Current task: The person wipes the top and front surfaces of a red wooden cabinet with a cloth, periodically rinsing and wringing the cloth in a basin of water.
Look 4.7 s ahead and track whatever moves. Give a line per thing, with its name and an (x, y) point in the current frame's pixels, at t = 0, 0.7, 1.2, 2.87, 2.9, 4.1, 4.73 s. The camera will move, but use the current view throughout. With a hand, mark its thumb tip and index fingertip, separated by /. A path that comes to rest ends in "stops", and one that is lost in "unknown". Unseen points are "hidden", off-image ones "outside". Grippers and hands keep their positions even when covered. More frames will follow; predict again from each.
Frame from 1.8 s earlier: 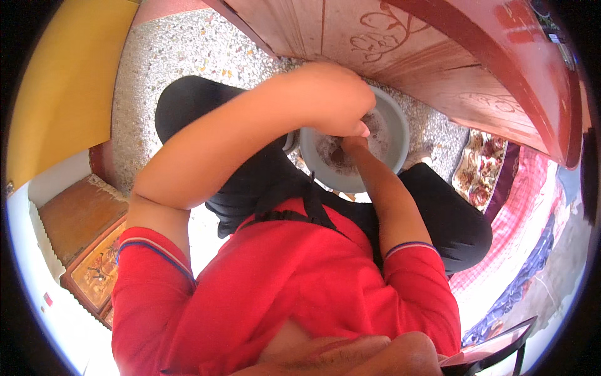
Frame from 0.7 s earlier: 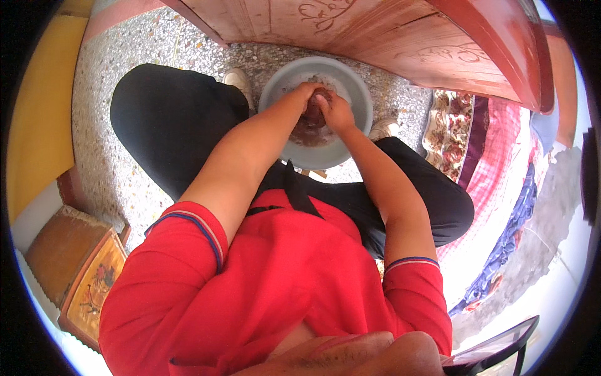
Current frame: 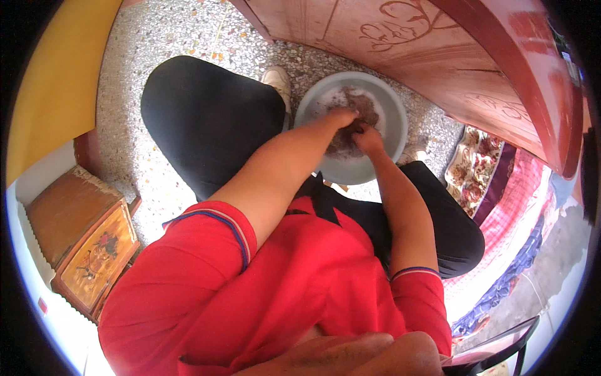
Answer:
brown cloth: (350, 133) (346, 115) (355, 123) (332, 124) (332, 123) (340, 117) (330, 128)
left hand: (359, 115)/(349, 115) (357, 101)/(359, 108) (356, 103)/(346, 107) (341, 97)/(331, 109) (337, 95)/(331, 108) (345, 91)/(328, 98) (339, 99)/(342, 107)
right hand: (357, 138)/(358, 125) (359, 100)/(355, 104) (376, 119)/(382, 125) (340, 125)/(336, 117) (337, 124)/(331, 117) (354, 123)/(360, 113) (330, 104)/(334, 102)

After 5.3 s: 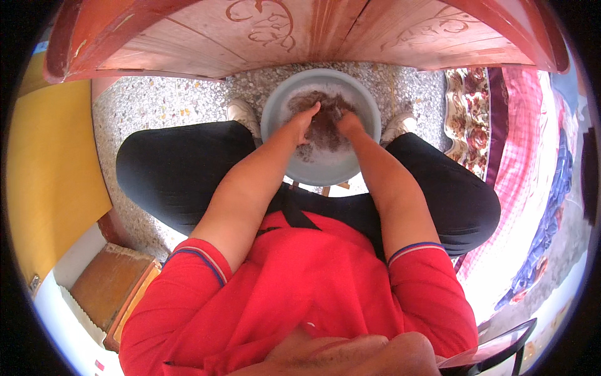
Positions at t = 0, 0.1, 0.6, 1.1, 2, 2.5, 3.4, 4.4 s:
brown cloth: (325, 122) (322, 126) (301, 139) (331, 117) (312, 127) (321, 126) (336, 103) (331, 118)
left hand: (320, 101)/(308, 112) (320, 103)/(313, 115) (310, 100)/(318, 112) (327, 99)/(322, 107) (314, 111)/(318, 117) (318, 111)/(307, 112) (327, 96)/(337, 94) (338, 93)/(346, 106)
right hand: (337, 120)/(340, 110) (331, 120)/(331, 113) (287, 120)/(289, 114) (346, 109)/(353, 103) (312, 111)/(319, 107) (331, 114)/(334, 107) (331, 116)/(329, 104) (338, 99)/(342, 103)

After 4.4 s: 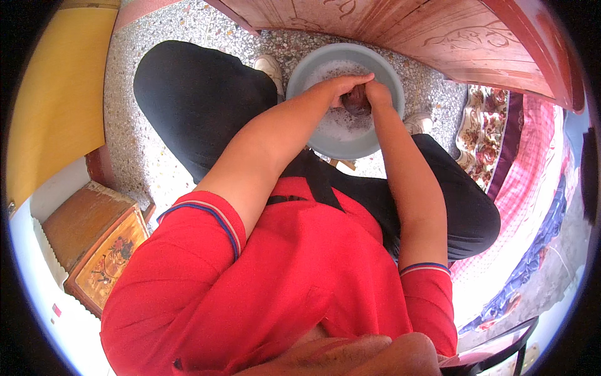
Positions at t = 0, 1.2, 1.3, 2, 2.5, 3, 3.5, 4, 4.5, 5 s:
brown cloth: (356, 98) (365, 81) (368, 80) (371, 81) (367, 86) (372, 89) (361, 78) (362, 79) (370, 78) (356, 77)
left hand: (372, 74)/(373, 89) (354, 61)/(356, 66) (360, 61)/(364, 65) (367, 59)/(372, 76) (364, 71)/(358, 80) (374, 65)/(366, 72) (354, 61)/(364, 73) (360, 65)/(363, 67) (364, 57)/(364, 59) (357, 48)/(357, 53)
right hand: (366, 82)/(367, 87) (362, 77)/(358, 77) (367, 76)/(363, 76) (368, 77)/(374, 80) (374, 74)/(374, 83) (376, 74)/(365, 80) (361, 77)/(371, 73) (365, 72)/(370, 74) (375, 73)/(367, 78) (361, 72)/(355, 74)

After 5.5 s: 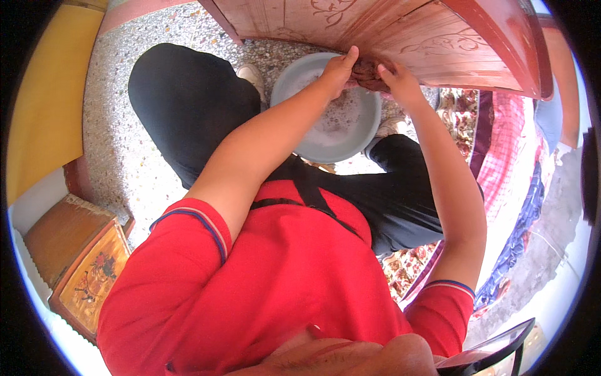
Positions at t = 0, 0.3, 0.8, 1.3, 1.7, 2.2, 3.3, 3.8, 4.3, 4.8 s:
brown cloth: (369, 75) (409, 84) (421, 76) (379, 62) outside (298, 22) outside outside outside (409, 39)
left hand: (355, 47)/(363, 59) (384, 89)/(388, 82) (380, 46)/(406, 70) (379, 53)/(388, 59) outside (308, 24)/(297, 19) outside outside outside (415, 48)/(397, 46)
right hand: (377, 68)/(382, 64) (437, 73)/(429, 68) (445, 89)/(446, 48) (386, 86)/(403, 32) (388, 76)/(396, 32) (397, 75)/(398, 44) (384, 69)/(379, 53) (372, 64)/(366, 50) (379, 96)/(374, 81) (417, 110)/(413, 95)

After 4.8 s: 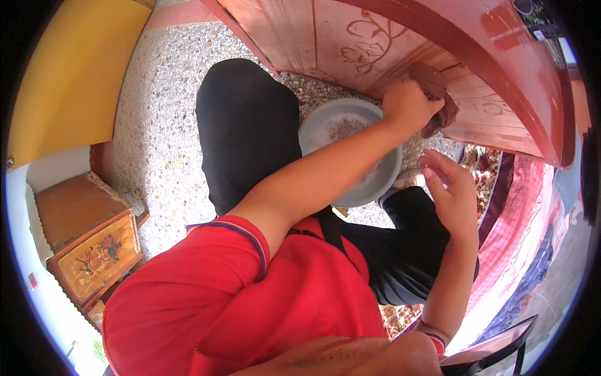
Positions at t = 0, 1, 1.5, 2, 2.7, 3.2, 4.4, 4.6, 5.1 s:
brown cloth: (434, 94) (392, 59) (318, 73) (301, 78) (334, 96) (334, 98) (429, 59) (306, 43) (266, 40)
left hand: (438, 104)/(422, 100) (407, 64)/(395, 65) (318, 68)/(312, 74) (310, 85)/(298, 85) (341, 109)/(330, 101) (341, 110)/(330, 105) (433, 53)/(427, 41) (312, 32)/(307, 23) (269, 40)/(253, 41)
right hand: (427, 173)/(427, 156) (393, 164)/(393, 134) (388, 142)/(388, 116) (399, 150)/(400, 124) (408, 194)/(413, 162) (409, 192)/(413, 161) (405, 203)/(411, 166) (395, 200)/(398, 164) (380, 190)/(381, 157)

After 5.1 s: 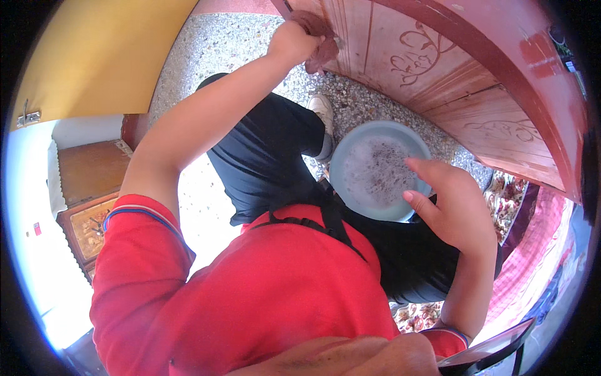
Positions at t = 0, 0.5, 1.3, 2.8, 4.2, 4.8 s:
brown cloth: (317, 38) (326, 69) (535, 173) (487, 162) (514, 139) (430, 119)
left hand: (321, 38)/(305, 37) (328, 72)/(325, 64) (533, 169)/(520, 157) (492, 162)/(486, 162) (512, 126)/(508, 115) (433, 122)/(424, 119)
right hand: (413, 195)/(417, 164) (423, 204)/(430, 169) (445, 259)/(459, 221) (446, 261)/(459, 229) (434, 263)/(449, 230) (448, 217)/(460, 191)

